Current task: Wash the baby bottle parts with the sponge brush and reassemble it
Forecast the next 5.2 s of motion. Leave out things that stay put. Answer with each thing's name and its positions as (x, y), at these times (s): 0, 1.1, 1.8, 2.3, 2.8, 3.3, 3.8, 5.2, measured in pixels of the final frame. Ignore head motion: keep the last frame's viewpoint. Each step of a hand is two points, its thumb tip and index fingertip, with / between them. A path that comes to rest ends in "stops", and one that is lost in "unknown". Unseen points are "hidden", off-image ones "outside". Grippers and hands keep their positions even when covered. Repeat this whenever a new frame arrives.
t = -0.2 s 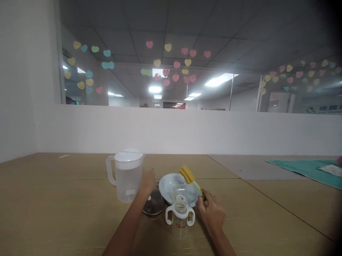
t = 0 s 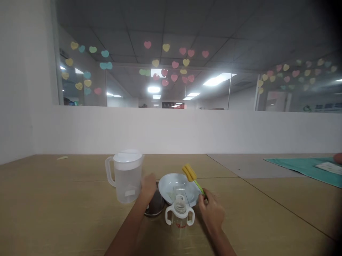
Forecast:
yellow sponge brush with green handle: (197, 183) (197, 187) (197, 187) (196, 185) (195, 185) (195, 183) (195, 183) (191, 193)
clear straw with disc and white weight: (150, 192) (145, 198) stops
clear plastic bottle cap: (180, 190) (182, 192) (181, 192) (177, 171) (178, 167) (150, 192) hidden hidden
left hand: (154, 180)/(156, 177) (183, 199)/(185, 190) (184, 199)/(182, 189) (175, 174)/(176, 161) (181, 168)/(182, 160) (153, 189)/(156, 178) (160, 182)/(166, 180) (164, 185)/(164, 186)

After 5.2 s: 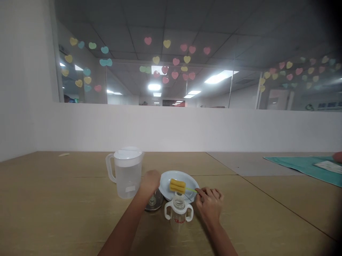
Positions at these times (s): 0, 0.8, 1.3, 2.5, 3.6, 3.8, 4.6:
yellow sponge brush with green handle: (190, 190) (199, 182) (198, 182) (199, 185) (198, 184) (197, 185) (199, 187)
white screw collar ring: (178, 195) (180, 195) (180, 194) hidden (152, 185) (153, 192) (152, 196)
left hand: (164, 182)/(164, 183) (181, 199)/(180, 191) (182, 197)/(182, 196) (178, 194)/(172, 192) (154, 182)/(151, 183) (154, 193)/(152, 191) (177, 197)/(175, 192)
right hand: (201, 193)/(196, 190) (207, 191)/(203, 185) (206, 191)/(203, 185) (207, 192)/(202, 187) (207, 193)/(202, 186) (207, 192)/(202, 187) (208, 193)/(203, 189)

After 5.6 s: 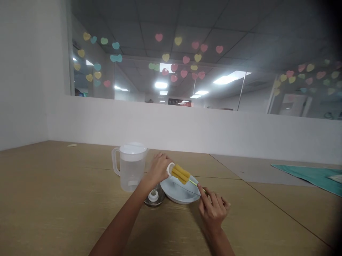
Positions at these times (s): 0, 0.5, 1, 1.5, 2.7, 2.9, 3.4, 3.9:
yellow sponge brush with green handle: (194, 183) (192, 185) (206, 191) (202, 192) (201, 185) stops
clear baby bottle with white handles: (164, 168) (174, 175) (172, 170) (185, 214) (178, 215) stops
clear straw with disc and white weight: (147, 189) (147, 189) (147, 189) (147, 189) (151, 183) (161, 170) (181, 170) (183, 173)
left hand: (169, 170)/(173, 165) (180, 177)/(186, 176) (178, 170)/(172, 155) (189, 227)/(199, 187) (155, 182)/(155, 180) (156, 172)/(159, 170) (177, 169)/(181, 171) (179, 171)/(182, 174)
right hand: (204, 193)/(198, 182) (198, 191)/(194, 183) (212, 202)/(211, 196) (206, 190)/(202, 191) (195, 190)/(193, 190) (198, 190)/(196, 188) (226, 195)/(222, 198) (223, 192)/(221, 197)

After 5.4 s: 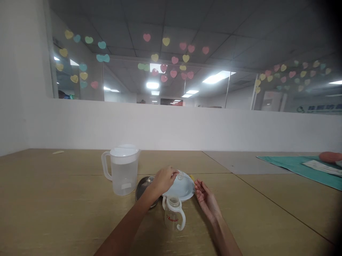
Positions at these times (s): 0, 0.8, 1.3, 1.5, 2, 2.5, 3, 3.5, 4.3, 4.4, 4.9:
clear straw with disc and white weight: (179, 174) (180, 174) (183, 178) (181, 174) (183, 175) (182, 174) (182, 175) (185, 179) stops
left hand: (176, 173)/(179, 175) (178, 174)/(182, 175) (180, 176)/(183, 176) (179, 174)/(182, 174) (180, 175)/(183, 175) (180, 174)/(182, 174) (180, 174)/(182, 174) (183, 178)/(186, 177) (182, 178)/(185, 178) (181, 177)/(184, 176) (182, 181)/(186, 177)
right hand: (199, 181)/(199, 181) (200, 181)/(202, 182) (200, 181)/(203, 182) (199, 181)/(201, 182) (200, 181)/(202, 183) (199, 181)/(201, 182) (200, 182)/(201, 182) (197, 182)/(197, 182) (193, 183)/(192, 182) (192, 184)/(191, 182) (197, 182)/(194, 181)

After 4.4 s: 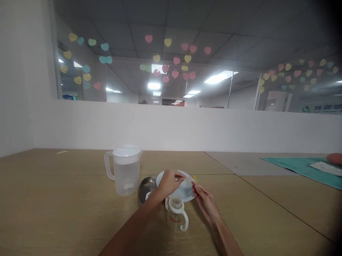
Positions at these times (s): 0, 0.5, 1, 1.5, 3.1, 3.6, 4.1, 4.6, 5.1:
clear straw with disc and white weight: (186, 180) (187, 181) (186, 180) (187, 183) (174, 170) (173, 189) (173, 169) (182, 183) (177, 210)
left hand: (183, 178)/(187, 177) (185, 182)/(188, 178) (183, 180)/(187, 179) (184, 181)/(189, 181) (172, 169)/(175, 170) (172, 186)/(175, 189) (175, 163)/(176, 160) (181, 187)/(185, 184) (158, 187)/(161, 186)
right hand: (195, 185)/(193, 183) (200, 184)/(197, 182) (200, 181)/(200, 182) (194, 184)/(192, 184) (216, 189)/(209, 195) (214, 187)/(207, 194) (209, 185)/(202, 192) (208, 186)/(202, 193) (203, 186)/(199, 191)

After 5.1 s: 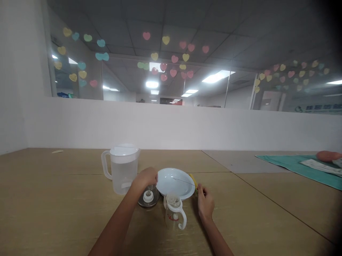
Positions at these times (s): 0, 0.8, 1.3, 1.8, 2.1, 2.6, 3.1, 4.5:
clear baby bottle with white handles: (174, 213) (174, 213) (174, 213) (174, 213) (174, 213) (174, 213) (174, 213) (169, 208)
white screw collar ring: (148, 196) (168, 175) (185, 181) (201, 187) (197, 188) (199, 197) (186, 195) (179, 196)
clear silicone nipple: (149, 193) hidden hidden (201, 184) (197, 186) (201, 199) (186, 188) (178, 189)
thin wire straw brush: (186, 183) (180, 187) (180, 187) (180, 187) (180, 187) (180, 187) hidden hidden
left hand: (156, 186)/(159, 185) (167, 172)/(169, 173) (201, 197)/(200, 200) unknown
right hand: (200, 183)/(196, 189) (199, 186)/(199, 184) (196, 191)/(193, 184) (195, 187)/(200, 180) (191, 186)/(196, 181) (193, 196)/(199, 186) (182, 192)/(184, 195) (180, 196)/(179, 189)

